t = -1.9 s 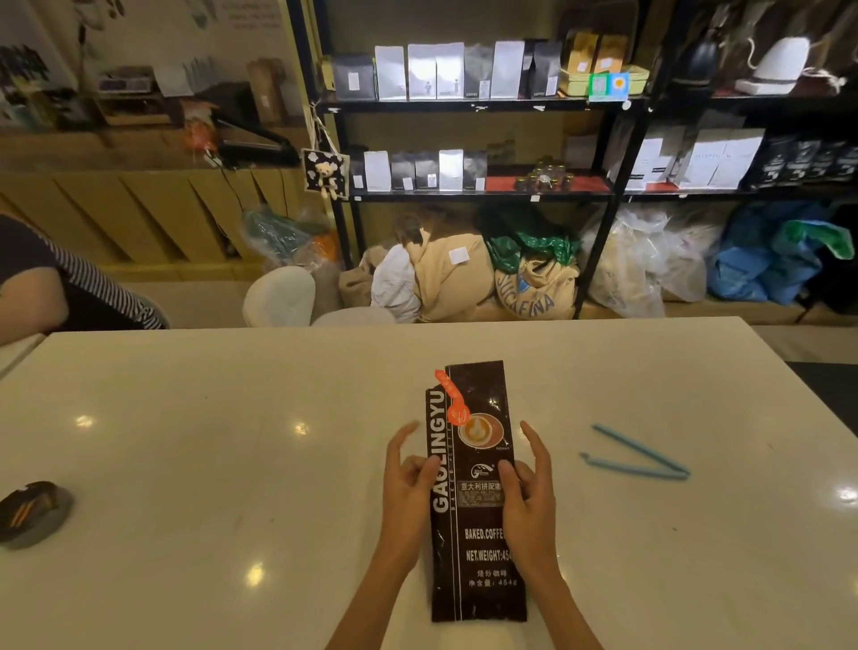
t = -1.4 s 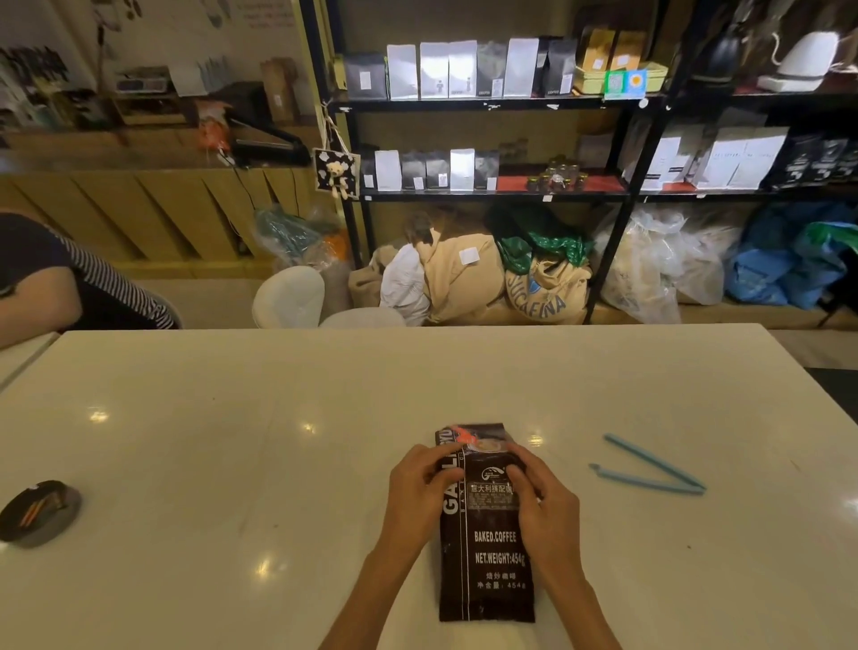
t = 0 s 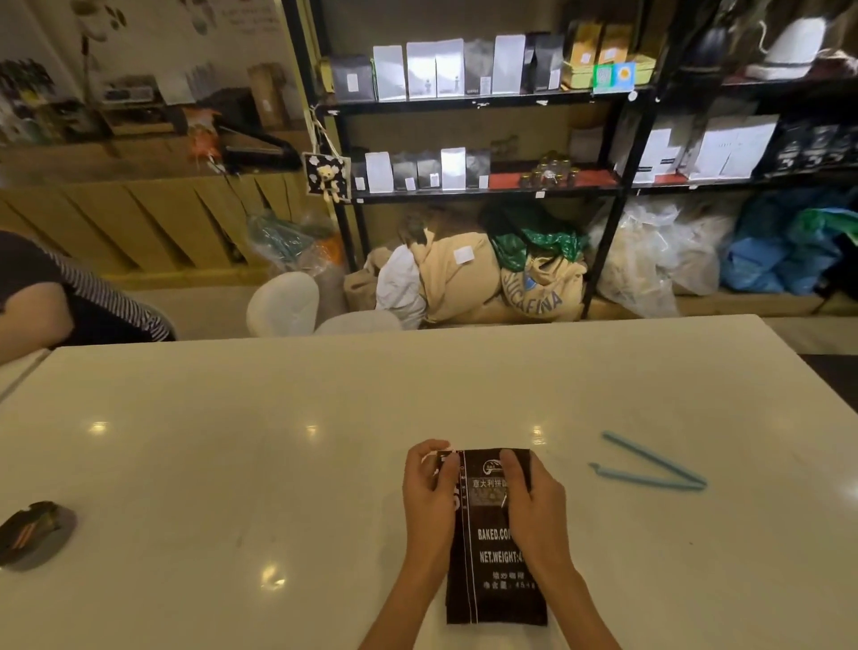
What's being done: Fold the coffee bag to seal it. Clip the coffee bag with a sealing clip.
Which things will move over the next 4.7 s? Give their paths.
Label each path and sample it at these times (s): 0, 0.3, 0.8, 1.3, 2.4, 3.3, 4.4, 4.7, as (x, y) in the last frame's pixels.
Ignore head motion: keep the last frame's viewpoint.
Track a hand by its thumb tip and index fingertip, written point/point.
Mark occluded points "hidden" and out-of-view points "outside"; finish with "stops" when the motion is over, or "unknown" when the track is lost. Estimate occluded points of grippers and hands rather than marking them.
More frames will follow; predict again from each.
dark brown coffee bag: (492, 536) (478, 516) (487, 513) (475, 522) (488, 530) (488, 529) (502, 519) (500, 519)
light blue sealing clip: (652, 468) (652, 468) (652, 468) (638, 463) (462, 458) (458, 458) (474, 454) (469, 454)
left hand: (452, 455)/(450, 447) (451, 460)/(459, 456) (470, 469)/(469, 457) (454, 478)/(453, 471) (477, 478)/(476, 463) (474, 478)/(474, 466) (433, 447)/(443, 454) (431, 449)/(441, 456)
right hand: (505, 454)/(496, 470) (497, 448)/(491, 457) (518, 457)/(506, 468) (629, 477)/(629, 466) (474, 452)/(469, 451) (453, 455)/(453, 446) (456, 451)/(461, 435) (451, 449)/(458, 436)

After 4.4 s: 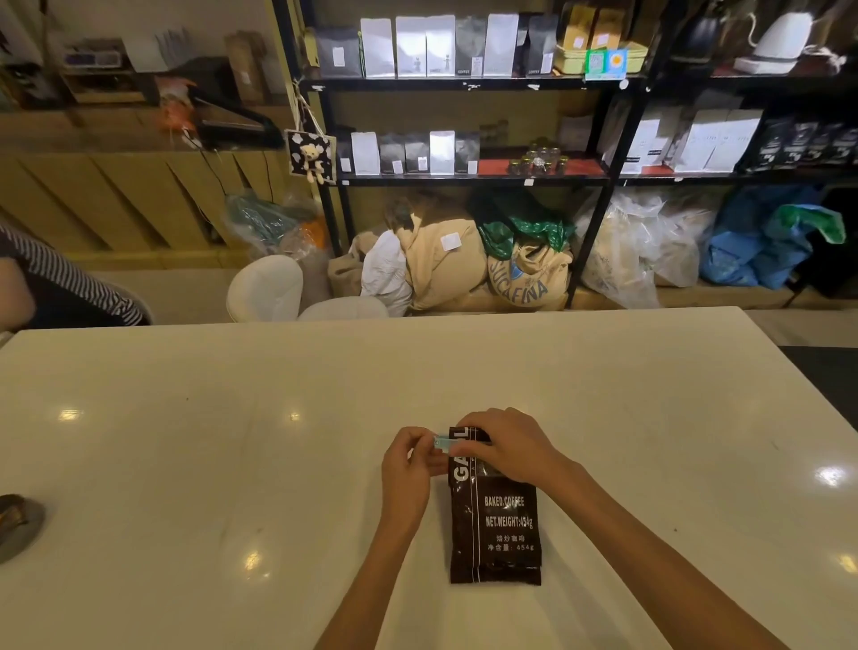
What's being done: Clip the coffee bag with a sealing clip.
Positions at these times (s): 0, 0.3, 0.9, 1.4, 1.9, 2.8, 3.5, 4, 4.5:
dark brown coffee bag: (493, 509) (492, 510) (495, 515) (495, 519) (500, 523) (496, 538) (425, 550) (476, 526) (485, 522)
light blue sealing clip: (466, 445) (462, 445) (463, 449) (464, 450) (466, 454) (465, 461) (391, 458) (458, 445) (487, 449)
left hand: (424, 438)/(434, 445) (422, 439)/(432, 446) (424, 443)/(439, 449) (430, 448)/(444, 451) (431, 448)/(447, 454) (435, 449)/(448, 460) unknown
right hand: (448, 442)/(453, 425) (443, 440)/(450, 426) (447, 443)/(452, 433) (448, 446)/(451, 438) (448, 449)/(452, 449) (447, 450)/(455, 462) (374, 448)/(374, 458) (433, 438)/(439, 440) (480, 419)/(473, 430)

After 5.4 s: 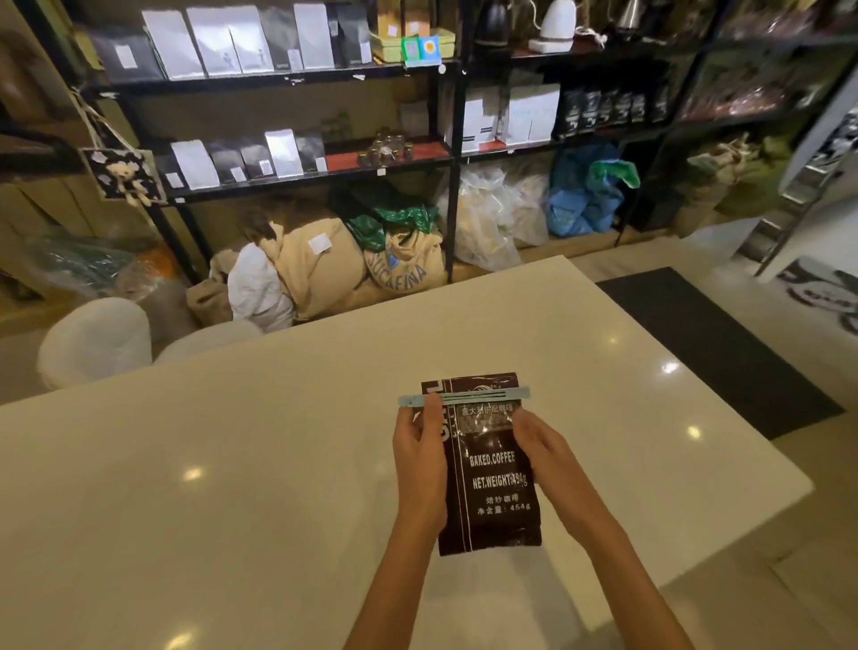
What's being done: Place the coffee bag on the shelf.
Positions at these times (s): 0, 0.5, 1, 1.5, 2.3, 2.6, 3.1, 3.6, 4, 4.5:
dark brown coffee bag: (483, 464) (844, 371) outside (857, 216) (521, 120) (454, 96) (373, 96) (342, 126) (341, 143) (342, 150)
light blue sealing clip: (465, 397) (840, 311) outside (852, 183) (507, 98) (441, 76) (364, 79) (337, 114) (337, 130) (337, 138)
left hand: (438, 396)/(448, 399) (842, 361)/(803, 334) outside (842, 233)/(824, 218) (523, 133)/(510, 128) (456, 108)/(447, 101) (371, 105)/(367, 93) (338, 134)/(330, 129) (337, 153)/(331, 145) (337, 155)/(332, 152)
right hand: (513, 411)/(490, 408) outside outside outside (536, 123)/(526, 118) (466, 101)/(458, 95) (382, 102)/(379, 98) (349, 128)/(352, 126) (347, 148)/(352, 141) (347, 155)/(351, 149)

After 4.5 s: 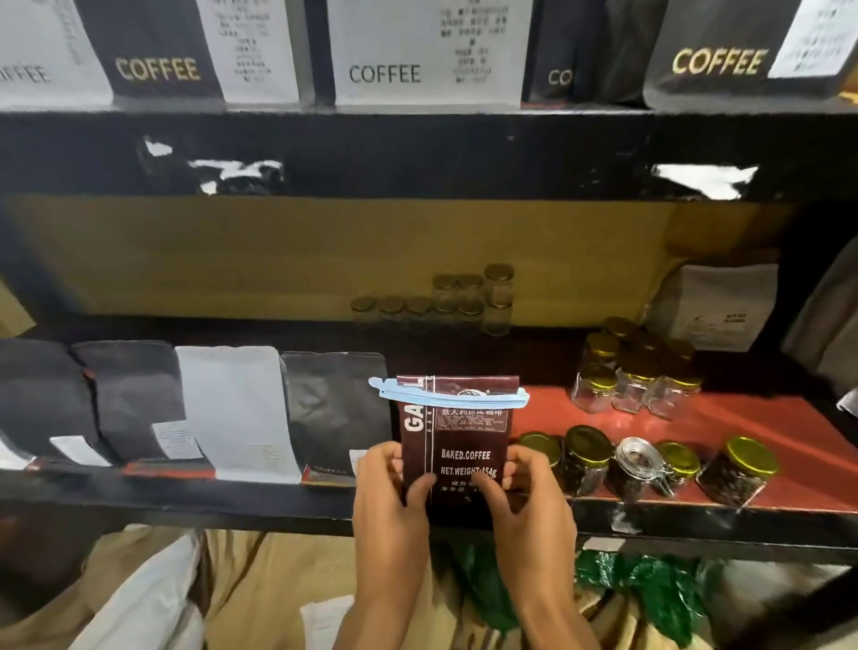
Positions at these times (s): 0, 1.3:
right hand: (473, 477)/(496, 458) (480, 460)/(501, 455)

